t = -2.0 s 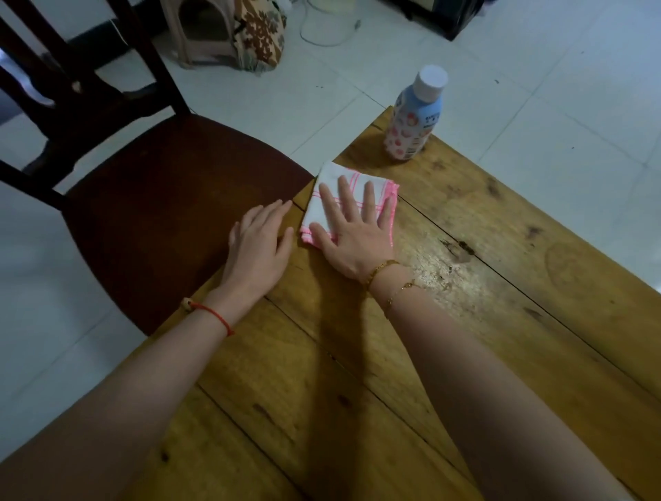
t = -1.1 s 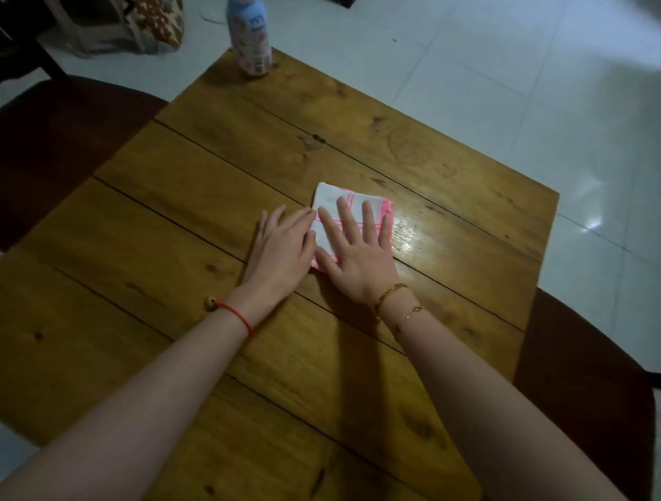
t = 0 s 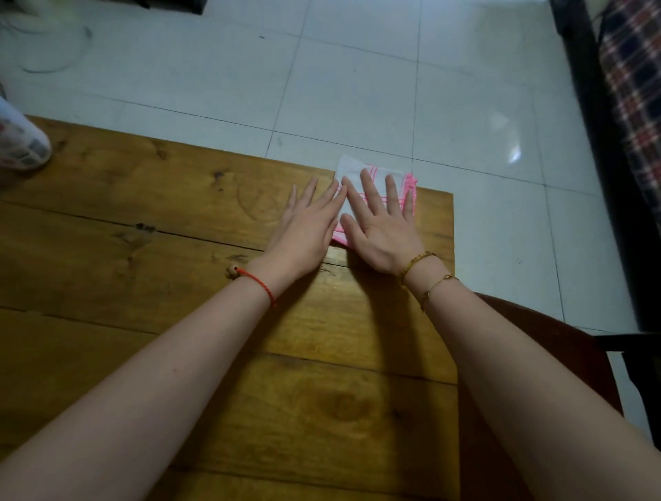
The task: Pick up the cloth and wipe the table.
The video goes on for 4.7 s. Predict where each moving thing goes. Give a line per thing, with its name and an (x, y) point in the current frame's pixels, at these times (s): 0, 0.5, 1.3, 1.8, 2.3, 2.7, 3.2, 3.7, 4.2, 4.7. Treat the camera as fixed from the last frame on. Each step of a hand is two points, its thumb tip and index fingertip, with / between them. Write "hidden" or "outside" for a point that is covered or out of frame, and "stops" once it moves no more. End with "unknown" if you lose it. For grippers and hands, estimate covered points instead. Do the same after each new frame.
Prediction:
white cloth with pink stripes: (374, 204) (384, 271) outside outside (78, 400) outside outside outside outside outside
left hand: (337, 214)/(344, 178) (342, 289)/(348, 258) outside outside (16, 442)/(9, 389) outside outside outside outside outside
right hand: (345, 213)/(347, 177) (357, 283)/(368, 236) outside/(299, 498) outside (32, 439)/(43, 368) outside outside outside outside outside

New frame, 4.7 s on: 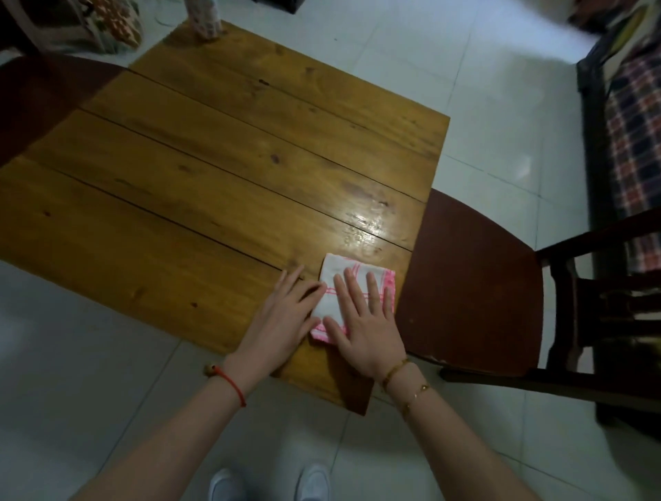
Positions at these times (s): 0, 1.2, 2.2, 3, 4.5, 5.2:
white cloth with pink stripes: (354, 301) (218, 138) (274, 197) (271, 222) hidden hidden
left hand: (320, 315)/(326, 280) (185, 145)/(186, 122) (242, 192)/(247, 177) (250, 205)/(242, 173) unknown
right hand: (326, 318)/(339, 276) (191, 145)/(200, 120) (246, 207)/(258, 175) (285, 197)/(295, 192) unknown

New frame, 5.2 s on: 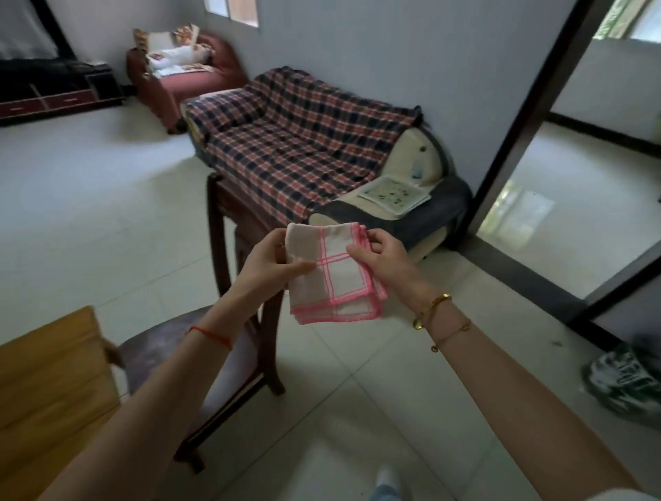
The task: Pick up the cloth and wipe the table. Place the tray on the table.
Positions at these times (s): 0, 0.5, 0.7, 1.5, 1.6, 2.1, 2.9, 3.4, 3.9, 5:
white cloth with pink stripes: (333, 272) (430, 189) (419, 181) (374, 167) (370, 176) (359, 213) stops
tray with green leaves and yellow flowers: (393, 194) (393, 194) (393, 194) (393, 194) (393, 194) (393, 194) (393, 194) (396, 194) (395, 195) (376, 166)
left hand: (316, 263)/(305, 237) (418, 182)/(401, 171) (410, 178)/(393, 169) (367, 167)/(358, 161) (363, 177)/(354, 171) (354, 215)/(341, 209) (371, 186)/(365, 185) (391, 192)/(379, 194) (391, 196)/(380, 196) (369, 169)/(354, 160)
right hand: (347, 247)/(354, 239) (441, 178)/(442, 171) (429, 172)/(430, 166) (379, 163)/(377, 158) (374, 172)/(372, 168) (364, 207)/(359, 205) (382, 184)/(382, 187) (410, 185)/(410, 185) (411, 189)/(413, 186) (396, 157)/(393, 154)

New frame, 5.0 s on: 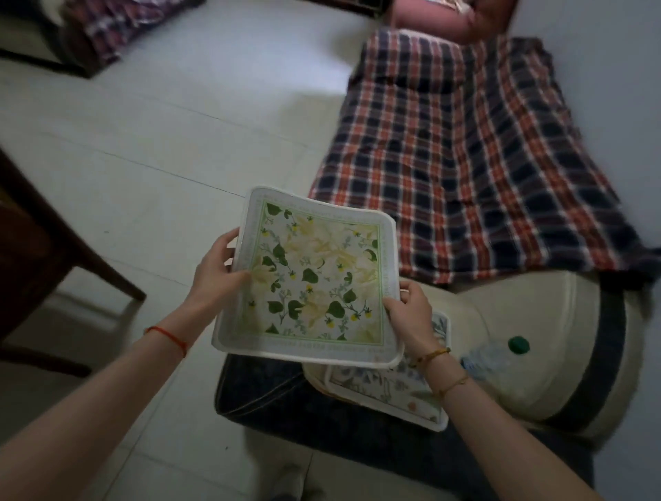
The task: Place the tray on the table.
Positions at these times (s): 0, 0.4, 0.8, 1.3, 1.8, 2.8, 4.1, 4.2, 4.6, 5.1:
tray with green leaves and yellow flowers: (313, 277) outside outside outside outside outside outside outside outside outside
left hand: (251, 272)/(241, 227) outside unknown
right hand: (387, 298)/(389, 289) (125, 235)/(133, 220) outside outside outside outside outside outside outside outside

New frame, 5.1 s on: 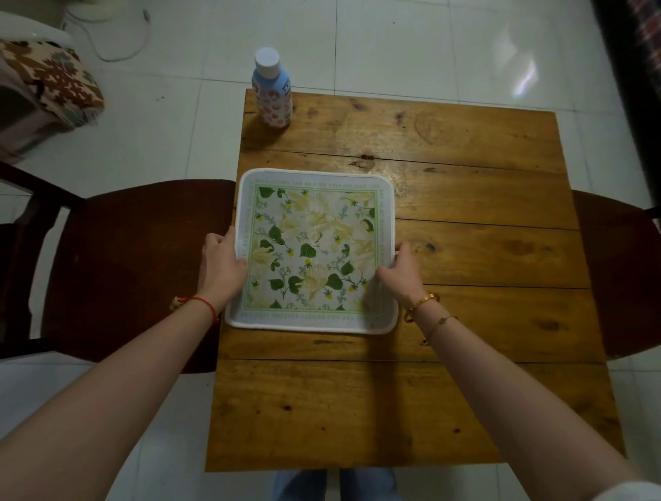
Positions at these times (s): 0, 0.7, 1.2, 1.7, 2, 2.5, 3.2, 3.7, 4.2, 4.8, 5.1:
left hand: (243, 257)/(244, 229) (270, 272)/(254, 235) (270, 275)/(249, 237) (269, 275)/(249, 235) (271, 276)/(249, 235) (368, 230)/(355, 184) unknown
right hand: (381, 269)/(389, 251) (370, 269)/(387, 243) (370, 272)/(386, 244) (372, 274)/(381, 255) (375, 274)/(390, 248) (455, 249)/(460, 239) outside unknown

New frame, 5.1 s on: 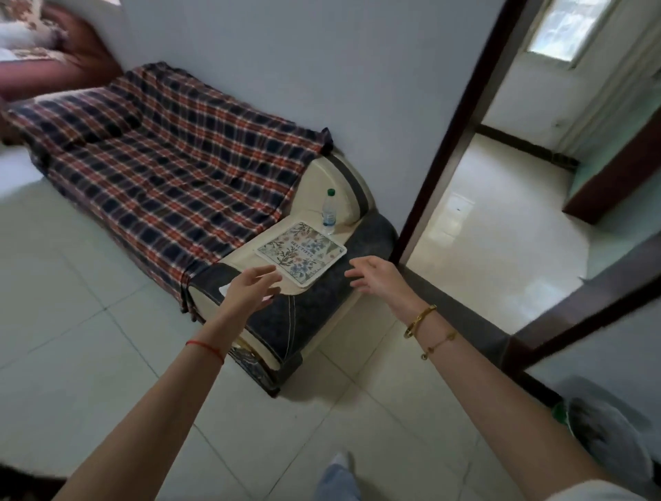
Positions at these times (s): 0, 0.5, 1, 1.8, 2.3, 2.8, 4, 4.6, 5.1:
floral tray printed BEAUTIFUL: (302, 253) (302, 253) (302, 253) (304, 248) (294, 242) (256, 218) outside hidden hidden
left hand: (281, 275)/(279, 270) (290, 230)/(285, 232) (288, 233)/(279, 237) (287, 254)/(277, 255) (274, 248)/(268, 240) (230, 231)/(220, 219) unknown
right hand: (354, 259)/(349, 264) (332, 208)/(330, 214) (316, 215)/(316, 221) (323, 236)/(326, 236) (318, 231)/(316, 231) (282, 199)/(282, 200) outside unknown

